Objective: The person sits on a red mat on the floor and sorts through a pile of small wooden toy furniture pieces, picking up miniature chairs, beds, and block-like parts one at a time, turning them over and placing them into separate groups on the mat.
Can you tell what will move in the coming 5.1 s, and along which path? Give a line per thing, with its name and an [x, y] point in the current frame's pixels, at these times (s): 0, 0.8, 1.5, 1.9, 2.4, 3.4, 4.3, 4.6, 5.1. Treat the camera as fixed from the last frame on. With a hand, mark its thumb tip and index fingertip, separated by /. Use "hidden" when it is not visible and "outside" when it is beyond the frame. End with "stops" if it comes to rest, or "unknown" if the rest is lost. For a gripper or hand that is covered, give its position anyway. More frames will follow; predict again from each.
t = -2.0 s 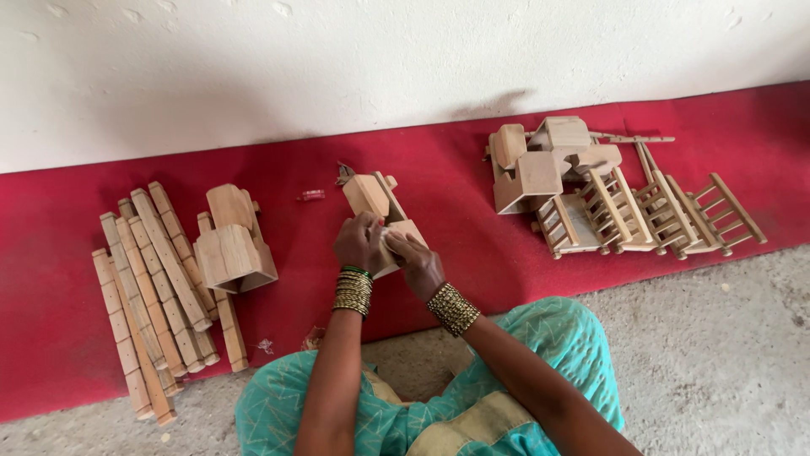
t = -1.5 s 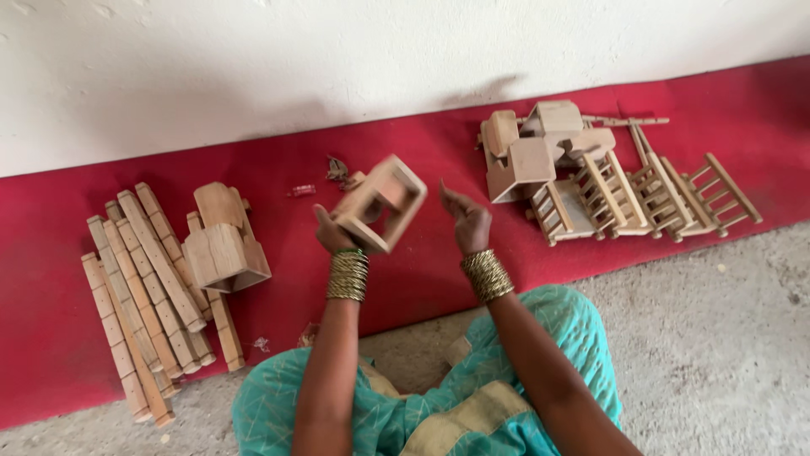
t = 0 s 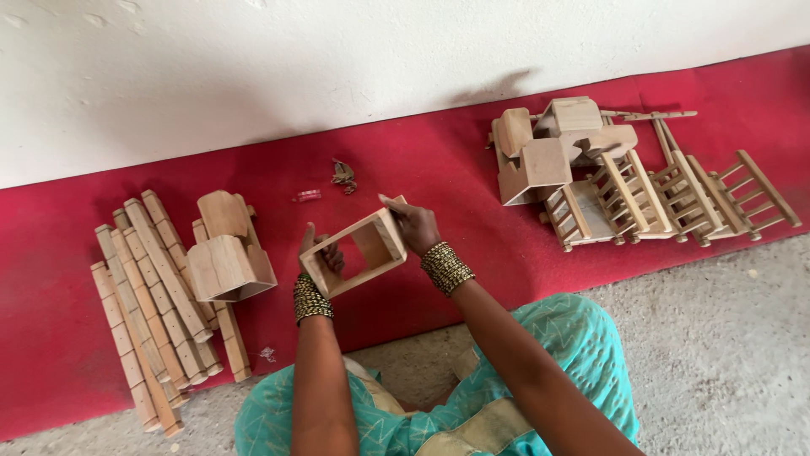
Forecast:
wooden toy tractor: [356, 251] [374, 210] [374, 219] [376, 211] [395, 208] [399, 206] [400, 211] [397, 213] [396, 221]
small piece of sandpaper: [397, 203] [434, 205] [364, 200] [418, 228] [407, 219] [387, 202] [397, 208] [433, 237] [383, 180]
left hand: [306, 214]/[319, 246] [349, 188]/[369, 177] [383, 267]/[345, 221] [405, 227]/[363, 208] [398, 209]/[380, 197] [389, 219]/[374, 210] [357, 218]/[376, 205] [334, 204]/[349, 193] [296, 224]/[314, 214]
right hand: [395, 215]/[385, 200] [442, 210]/[435, 197] [384, 198]/[359, 186] [422, 228]/[410, 209] [423, 239]/[417, 220] [386, 203]/[377, 189] [406, 236]/[393, 215] [435, 239]/[420, 236] [378, 175]/[375, 176]

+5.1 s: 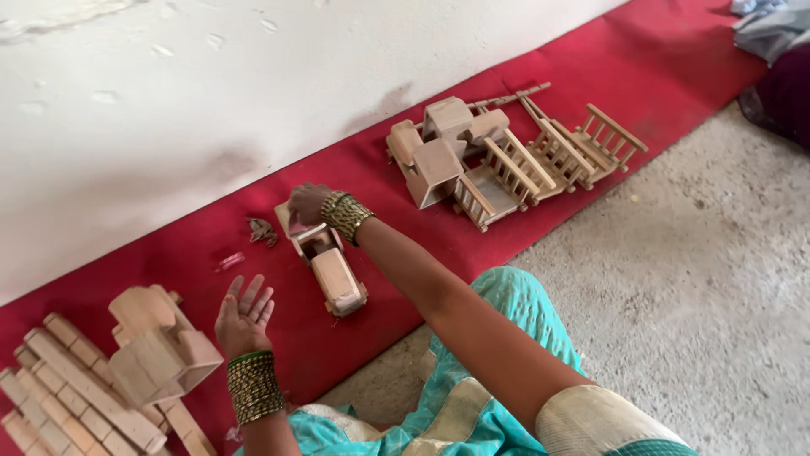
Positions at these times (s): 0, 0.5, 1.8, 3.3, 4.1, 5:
wooden toy tractor: [324, 257] [335, 262] [515, 82] [496, 104] stops
wooden toy tractor: [161, 348] [161, 348] [161, 348] [162, 315] [324, 253] [326, 256]
small piece of sandpaper: [297, 223] [311, 237] [554, 64] [425, 120] [351, 252] [346, 256]
left hand: [223, 293]/[241, 278] [224, 286]/[240, 272] [220, 306]/[232, 299] [191, 310]/[109, 343] [293, 255]/[288, 266] [273, 275]/[285, 271]
right hand: [291, 221]/[289, 222] [307, 228]/[297, 230] [553, 71]/[552, 61] [435, 116]/[432, 101] [352, 245]/[338, 236] [354, 268]/[318, 257]

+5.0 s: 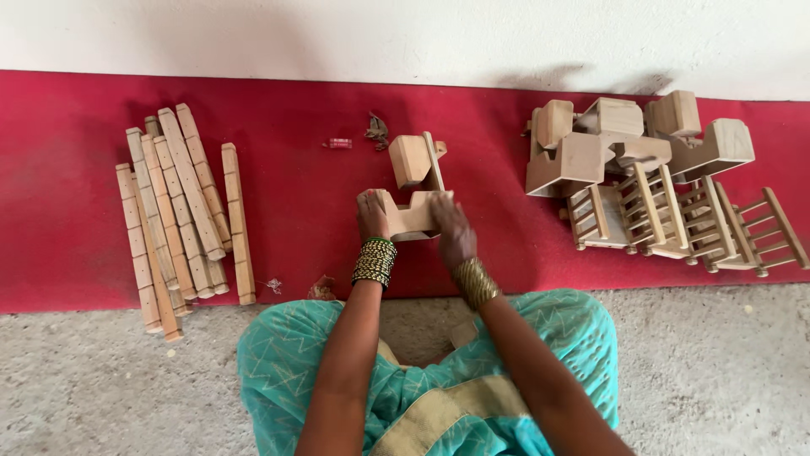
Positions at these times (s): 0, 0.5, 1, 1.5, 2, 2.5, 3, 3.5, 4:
wooden toy tractor: [416, 190] [425, 188] [418, 184] [421, 183] [421, 181] [435, 197] [433, 206] [434, 210] [430, 212]
small piece of sandpaper: [440, 200] [434, 203] [428, 206] [422, 208] [436, 172] [441, 227] [387, 209] [389, 204] [428, 163]
left hand: [366, 179]/[375, 181] [389, 173]/[398, 174] [381, 165]/[414, 169] [371, 168]/[411, 165] [388, 187]/[386, 202] [387, 158]/[376, 144] [360, 191]/[370, 175] [365, 189]/[374, 176] [362, 191]/[376, 181]
right hand: [440, 215]/[416, 186] [461, 195]/[448, 175] [451, 220]/[421, 200] [440, 222]/[410, 204] [435, 171]/[424, 161] [460, 226]/[442, 207] [386, 227]/[375, 204] [382, 230]/[369, 196] [407, 167]/[405, 155]

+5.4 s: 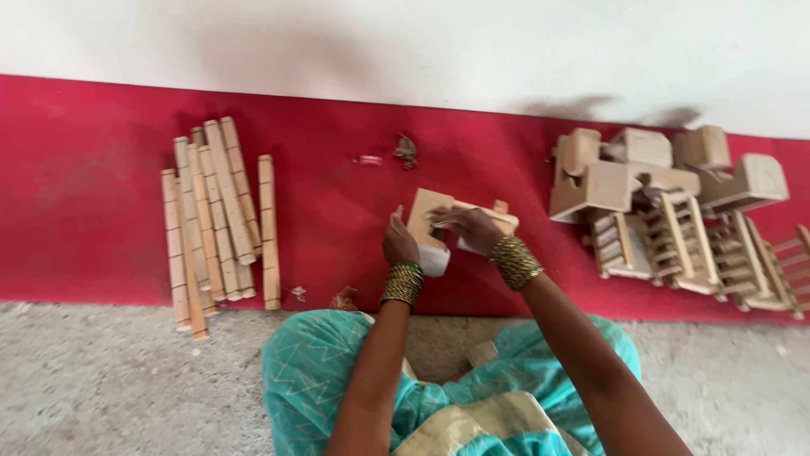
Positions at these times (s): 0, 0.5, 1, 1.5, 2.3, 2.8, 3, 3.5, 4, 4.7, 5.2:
wooden toy tractor: [456, 229] [460, 230] [457, 230] [448, 216] [448, 219] [444, 215] [448, 215] [466, 223] [448, 226] [447, 237] [445, 224]
small piece of sandpaper: [438, 218] [484, 220] [479, 216] [468, 201] [497, 189] [501, 187] [474, 212] [546, 204] [503, 188] [494, 202] hidden
left hand: [391, 204]/[400, 203] [445, 202]/[438, 218] [437, 199]/[438, 214] [424, 192]/[423, 197] [401, 185]/[414, 195] [398, 177]/[404, 188] [398, 173]/[406, 183] [403, 204]/[412, 221] [393, 207]/[404, 230] [384, 201]/[402, 234] [446, 204]/[452, 189]
right hand: [438, 221]/[424, 215] [486, 210]/[485, 200] [496, 216]/[483, 217] [480, 199]/[466, 197] [492, 194]/[498, 173] [501, 185]/[497, 172] [475, 205]/[470, 197] [562, 197]/[561, 183] [482, 206]/[489, 176] [486, 196]/[488, 194] [451, 195]/[466, 217]

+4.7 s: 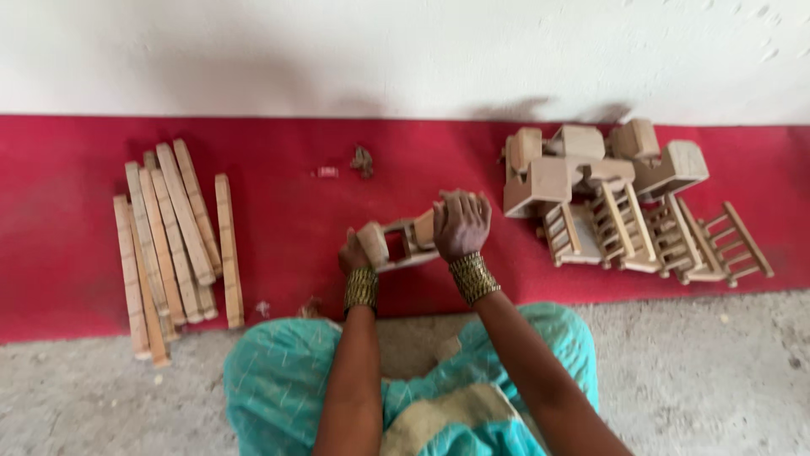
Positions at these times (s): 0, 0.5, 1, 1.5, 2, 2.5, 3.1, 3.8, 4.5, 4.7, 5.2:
wooden toy tractor: [408, 241] [403, 230] [412, 238] [412, 204] [402, 210] [407, 213] [413, 212] [409, 212] [420, 201] [419, 197] [428, 202]
small piece of sandpaper: [447, 203] hidden hidden hidden [407, 229] [446, 213] [426, 235] [439, 209] [464, 193] [455, 199] [473, 218]
left hand: [344, 211]/[365, 243] [401, 209]/[408, 194] [384, 215]/[400, 218] [383, 205]/[385, 195] [361, 214]/[372, 199] [376, 214]/[381, 200] [386, 216]/[381, 199] [382, 214]/[387, 200] [423, 208]/[398, 194] [435, 211]/[400, 195] [428, 210]/[437, 155]
right hand: [438, 198]/[441, 195] [406, 199]/[423, 219] [406, 209]/[404, 214] [405, 209]/[415, 186] [401, 233]/[399, 218] [443, 212]/[442, 213] [430, 243]/[425, 237] [449, 203]/[440, 196] [467, 203]/[460, 189] [456, 215]/[450, 206] [483, 210]/[479, 200]

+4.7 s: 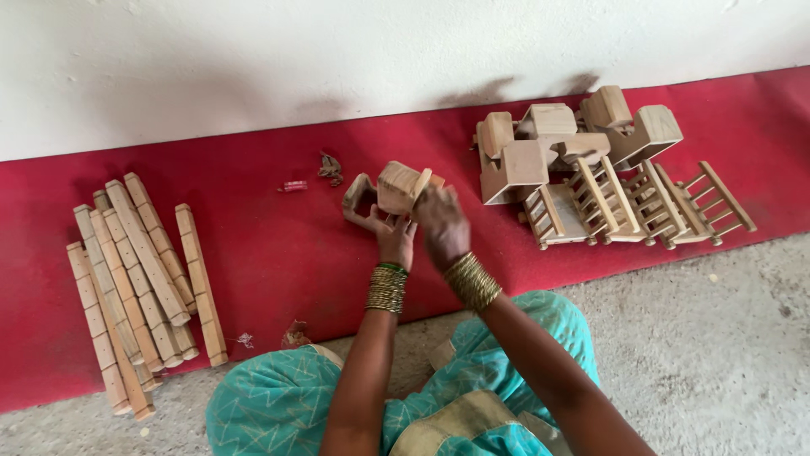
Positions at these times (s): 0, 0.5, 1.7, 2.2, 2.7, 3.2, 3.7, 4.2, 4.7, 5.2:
wooden toy tractor: [394, 196] [402, 201] [401, 207] [407, 182] [459, 152] stops
small piece of sandpaper: [430, 194] [452, 210] [428, 246] [457, 217] [477, 220] [484, 216] [489, 213] [499, 198] [424, 226] [336, 226]
grooved wooden stick: [200, 285] [200, 285] [200, 285] [200, 285] [200, 285] [200, 285] [200, 285] [201, 235] [345, 234] [345, 234]
left hand: [412, 208]/[374, 196] [404, 208]/[405, 151] [415, 166]/[392, 141] [417, 193]/[381, 175] [445, 134]/[431, 151] [381, 168]/[361, 152] [226, 287]/[185, 272] [187, 269]/[170, 258] [352, 201]/[333, 180] [302, 178]/[293, 162]
right hand: [434, 210]/[427, 201] [461, 201]/[456, 190] [434, 243]/[421, 227] [464, 221]/[454, 207] [487, 219]/[480, 209] [487, 213]/[482, 203] [492, 205]/[485, 196] [513, 194]/[510, 189] [429, 206]/[417, 199] [347, 227]/[325, 223]

